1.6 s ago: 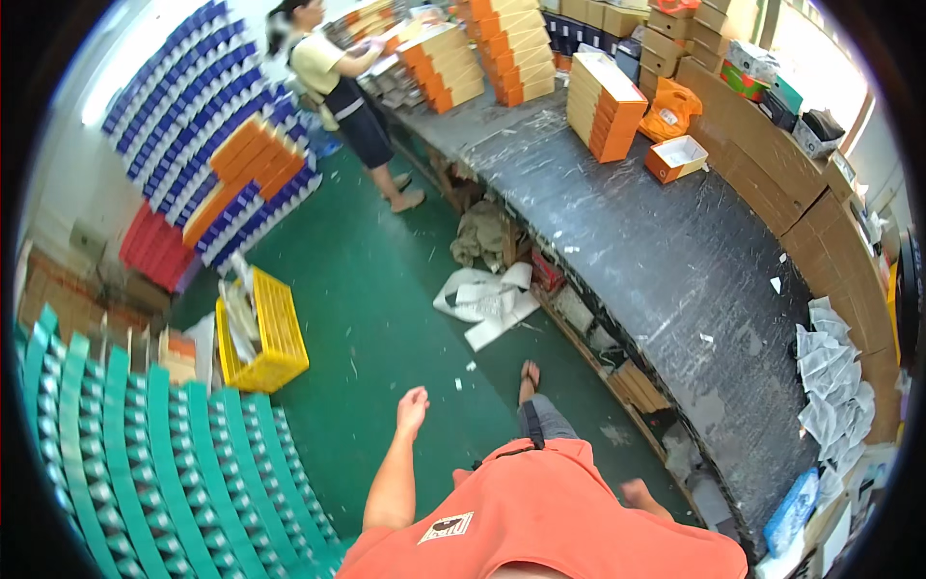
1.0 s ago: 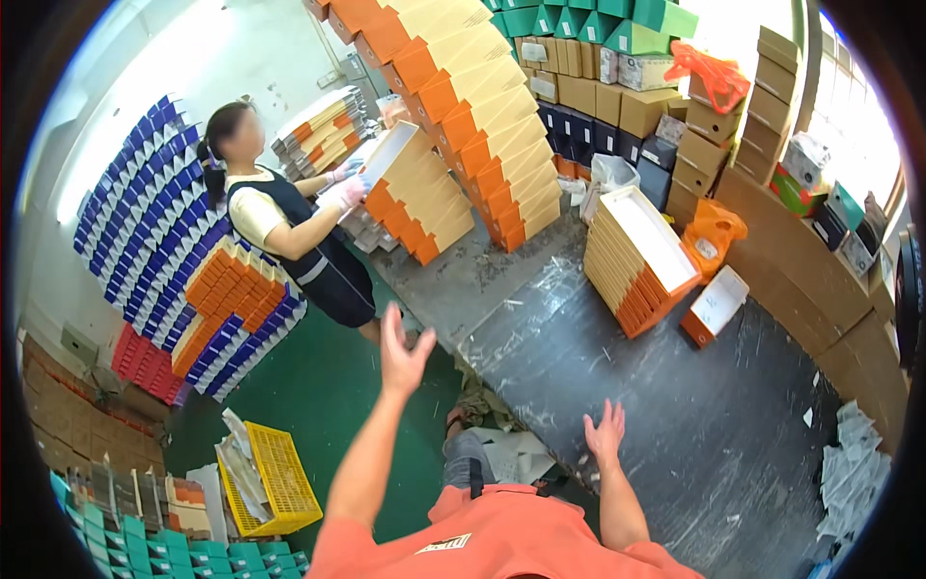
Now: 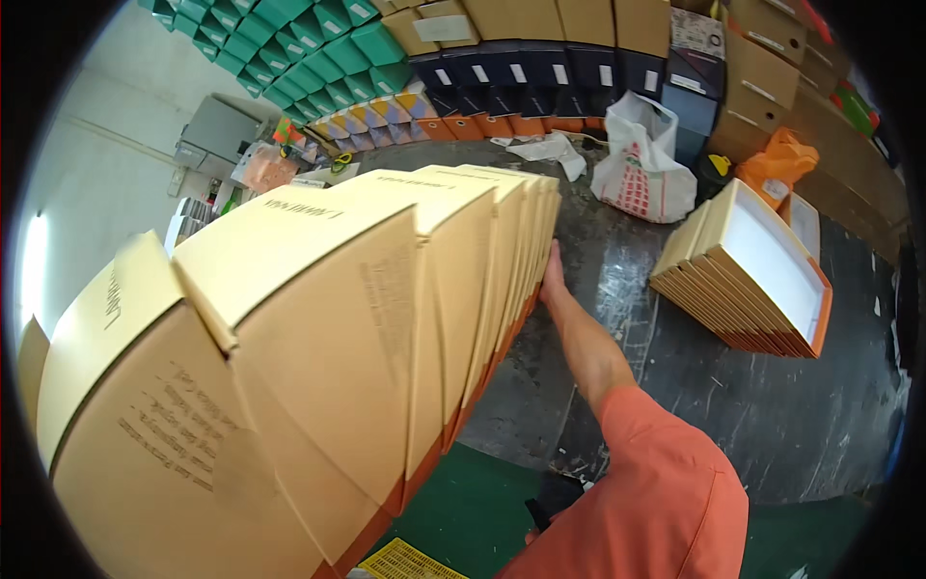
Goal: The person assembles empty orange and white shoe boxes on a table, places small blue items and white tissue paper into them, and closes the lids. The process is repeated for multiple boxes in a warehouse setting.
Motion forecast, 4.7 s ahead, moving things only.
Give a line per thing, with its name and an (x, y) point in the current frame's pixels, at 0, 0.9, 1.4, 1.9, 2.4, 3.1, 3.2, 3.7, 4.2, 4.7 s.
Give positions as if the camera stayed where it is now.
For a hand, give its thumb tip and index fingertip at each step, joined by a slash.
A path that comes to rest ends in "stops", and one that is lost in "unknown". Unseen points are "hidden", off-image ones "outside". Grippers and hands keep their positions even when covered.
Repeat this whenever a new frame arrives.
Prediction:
stack of nested orange and cream shoe boxes: (347, 318) (727, 361) (851, 164) (862, 266) hidden hidden hidden hidden hidden hidden
orange and cream shoe box: hidden hidden hidden hidden hidden (833, 416) (834, 413) (834, 413) (824, 418) (854, 374)
right hand: (559, 238)/(534, 242) (777, 394)/(756, 385) (819, 408)/(800, 389) (841, 465)/(833, 463) unknown

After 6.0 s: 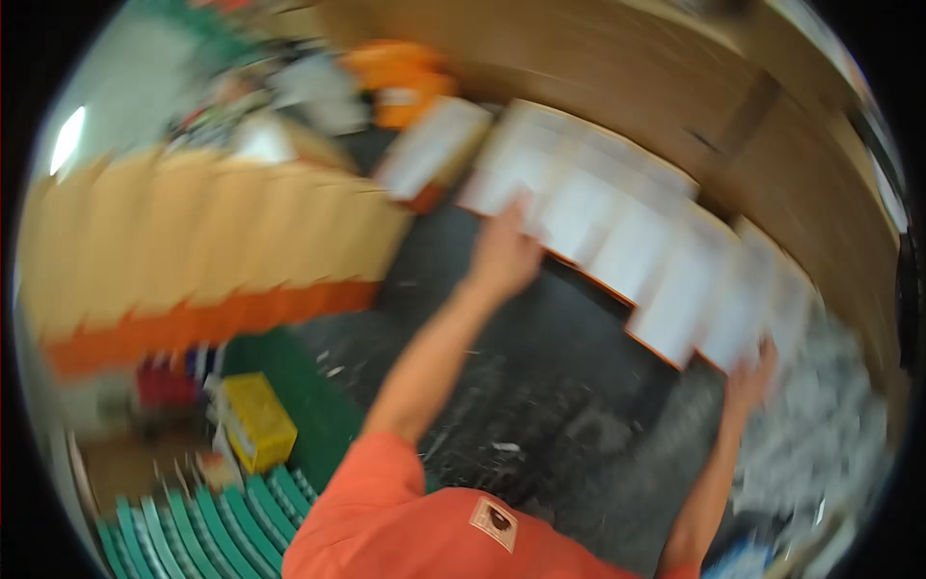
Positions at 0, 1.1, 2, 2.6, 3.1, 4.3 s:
orange and cream shoe box: (503, 159) hidden (525, 152) stops
orange and cream shoe box: (564, 188) hidden (584, 183) stops
orange and cream shoe box: hidden hidden (479, 415) (479, 415) (480, 394) (424, 405)
orange and cream shoe box: hidden hidden hidden (551, 504) (551, 504) (532, 451)
orange and cream shoe box: hidden hidden hidden hidden (596, 530) (569, 496)
orange and cream shoe box: hidden hidden (592, 515) (666, 536) (656, 532) (633, 552)
left hand: (548, 231)/(528, 189) outside (548, 435)/(548, 409) (544, 480)/(542, 462) (441, 416)/(435, 403) (438, 448)/(445, 423)
right hand: (738, 361)/(749, 346) outside (562, 557)/(576, 539) outside/(639, 577) outside/(640, 571) (628, 566)/(639, 561)

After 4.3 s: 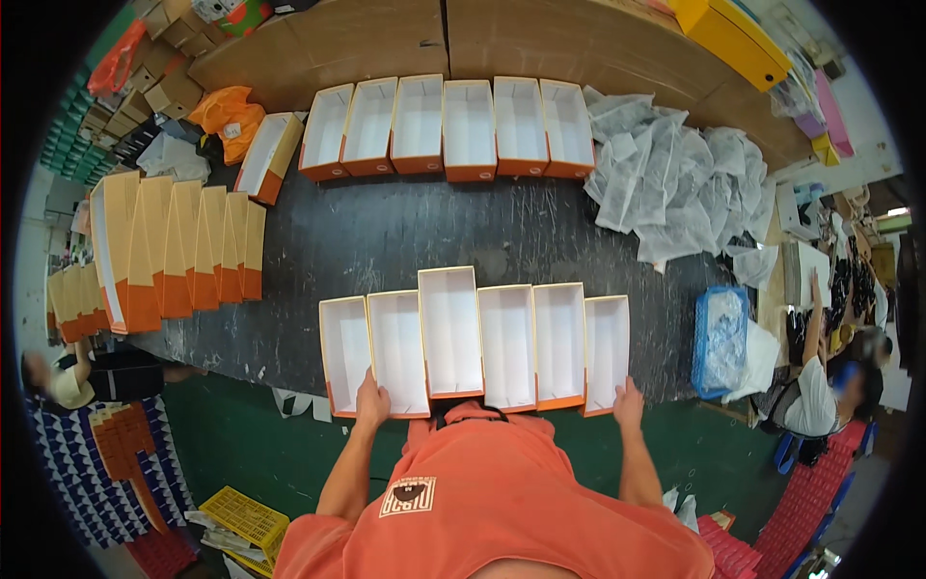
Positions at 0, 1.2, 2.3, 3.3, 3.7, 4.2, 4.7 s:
stack of nested orange and cream shoe boxes: (174, 249) (162, 238) (207, 238) (207, 238) (207, 238) (216, 240) (250, 323)
orange and cream shoe box: (346, 355) (305, 222) stops
orange and cream shoe box: (398, 353) (352, 220) stops
orange and cream shoe box: (450, 331) (407, 219) stops
orange and cream shoe box: (508, 346) (463, 220) stops
orange and cream shoe box: (560, 345) (519, 218) stops
orange and cream shoe box: (606, 353) (573, 219) stops
orange and cream shoe box: hidden hidden (508, 368) (497, 359) (566, 352) stops
orange and cream shoe box: hidden hidden hidden (555, 361) (616, 356) stops
orange and cream shoe box: hidden hidden hidden (606, 362) (657, 355) stops
orange and cream shoe box: hidden hidden (618, 370) (638, 354) (688, 361) stops
left hand: (377, 382)/(370, 357) (168, 302)/(133, 311) (514, 427)/(485, 397) (536, 381)/(528, 367) (419, 346)/(374, 330) (245, 299)/(210, 307) (272, 365)/(279, 351)
right hand: (624, 383)/(630, 374) (582, 325)/(590, 305) (628, 433)/(623, 407) (661, 386)/(666, 379) (688, 355)/(705, 344) (326, 344)/(333, 319) (274, 386)/(264, 343)

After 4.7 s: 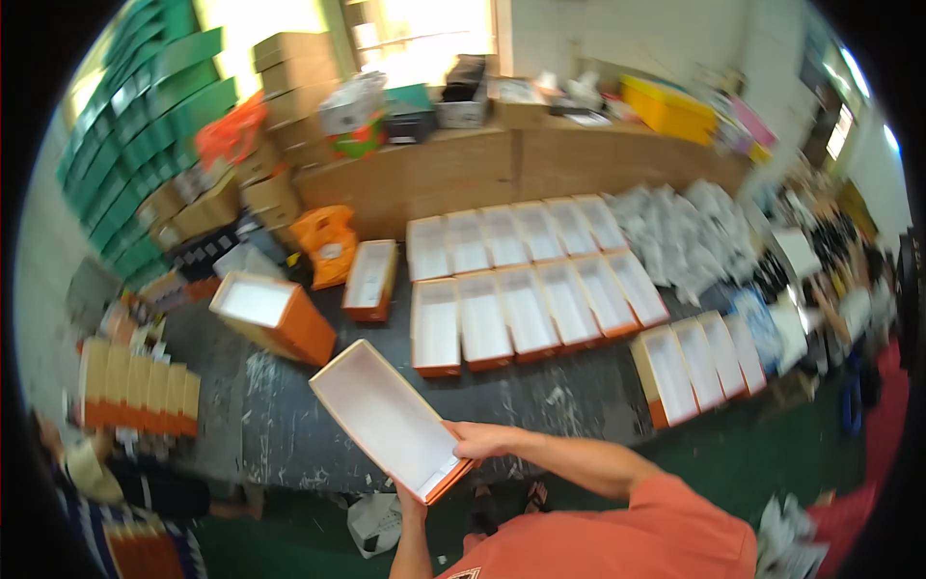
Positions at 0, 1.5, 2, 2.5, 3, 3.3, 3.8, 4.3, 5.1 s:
stack of nested orange and cream shoe boxes: (391, 420) (525, 396) (514, 408) (496, 420) (603, 430) (652, 375) hidden hidden hidden
orange and cream shoe box: (697, 363) (697, 363) (697, 363) (697, 363) (697, 363) (697, 363) (697, 363) (697, 363) (670, 371)
orange and cream shoe box: (722, 355) (722, 355) (722, 355) (722, 355) (722, 355) (722, 355) (722, 355) (722, 355) (699, 362)
orange and cream shoe box: hidden hidden hidden hidden (430, 447) (430, 447) (384, 455) (582, 365) (582, 365)
orange and cream shoe box: hidden hidden hidden hidden (429, 436) (429, 436) (429, 436) (443, 479) (526, 403)
orange and cream shoe box: hidden hidden hidden hidden (535, 442) (500, 452) (493, 456) (493, 456) (526, 397)
orange and cream shoe box: hidden hidden hidden hidden hidden (548, 435) (548, 435) (548, 435) (615, 368)
orange and cream shoe box: hidden hidden hidden hidden hidden hidden (593, 427) (593, 427) (625, 375)
orange and cream shoe box: hidden hidden hidden hidden hidden hidden (652, 382) (642, 392) (697, 355)
left hand: (407, 468)/(409, 456) (501, 418)/(478, 412) (469, 430)/(446, 420) (468, 424)/(441, 413) (527, 436)/(494, 422) (530, 430)/(503, 422) (395, 457)/(381, 446) (419, 488)/(403, 466) (512, 418)/(492, 408)
right hand: (460, 454)/(433, 422) (551, 443)/(547, 434) (553, 446)/(551, 429) (551, 471)/(543, 446) (627, 458)/(621, 443) (668, 406)/(673, 391) (667, 403)/(671, 397) (662, 417)/(670, 415) (723, 371)/(728, 362)

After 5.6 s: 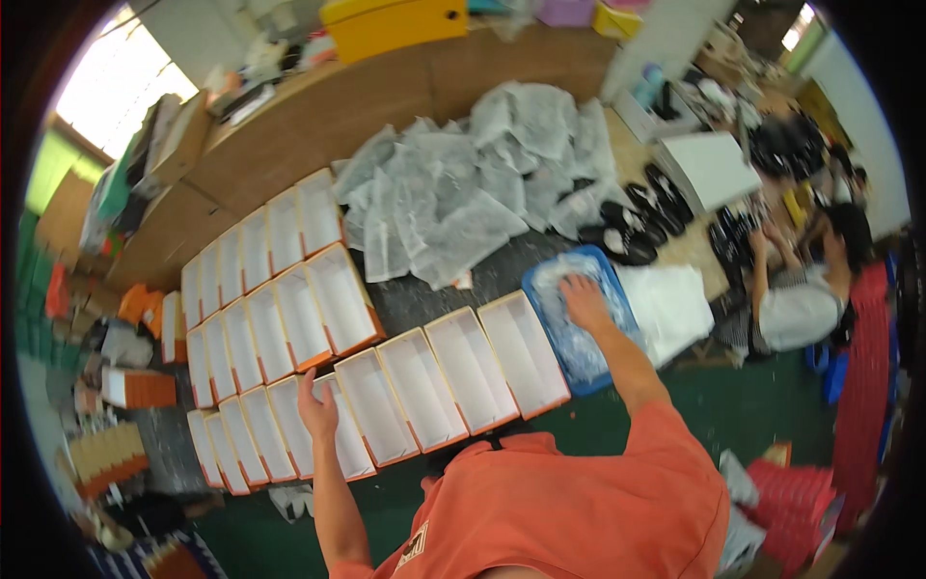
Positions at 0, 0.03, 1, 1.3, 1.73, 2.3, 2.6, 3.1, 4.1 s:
handful of small blue packets: hidden hidden (570, 294) (576, 307) (598, 305) (505, 307) (469, 313) (404, 371) (372, 433)
left hand: (328, 394)/(317, 377) (321, 398)/(311, 385) (423, 411)/(412, 396) (421, 405)/(411, 389) (494, 364)/(490, 341) (498, 307)/(508, 284) (468, 314)/(474, 299) (398, 357)/(393, 345) (374, 426)/(367, 418)
right hand: (565, 306)/(558, 282) (563, 304)/(559, 278) (569, 321)/(564, 292) (571, 324)/(567, 302) (594, 307)/(602, 293) (509, 311)/(514, 299) (484, 308)/(482, 303) (521, 331)/(518, 322) (433, 369)/(434, 361)

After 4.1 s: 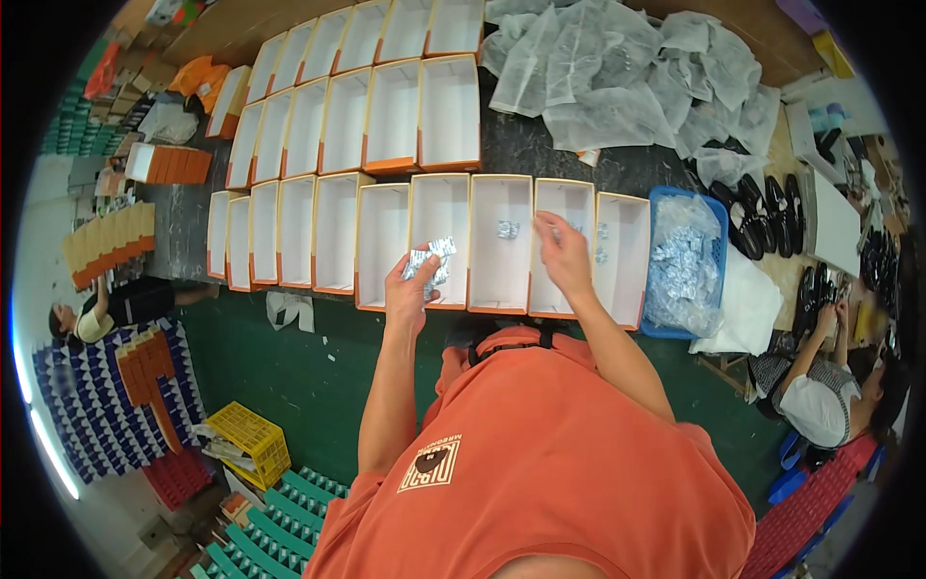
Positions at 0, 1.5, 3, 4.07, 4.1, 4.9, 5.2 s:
handful of small blue packets: (430, 262) (387, 231) (368, 93) (356, 58) (363, 58) (311, 52) (305, 67)
left hand: (438, 255)/(432, 243) (389, 217)/(395, 211) (352, 84)/(357, 79) (357, 46)/(366, 47) (361, 44)/(372, 44) (318, 47)/(317, 52) (310, 58)/(315, 62)
right hand: (537, 223)/(539, 216) (393, 225)/(396, 201) (373, 88)/(374, 86) (397, 47)/(406, 44) (392, 49)/(404, 42) (459, 26)/(465, 34) (467, 24)/(470, 26)

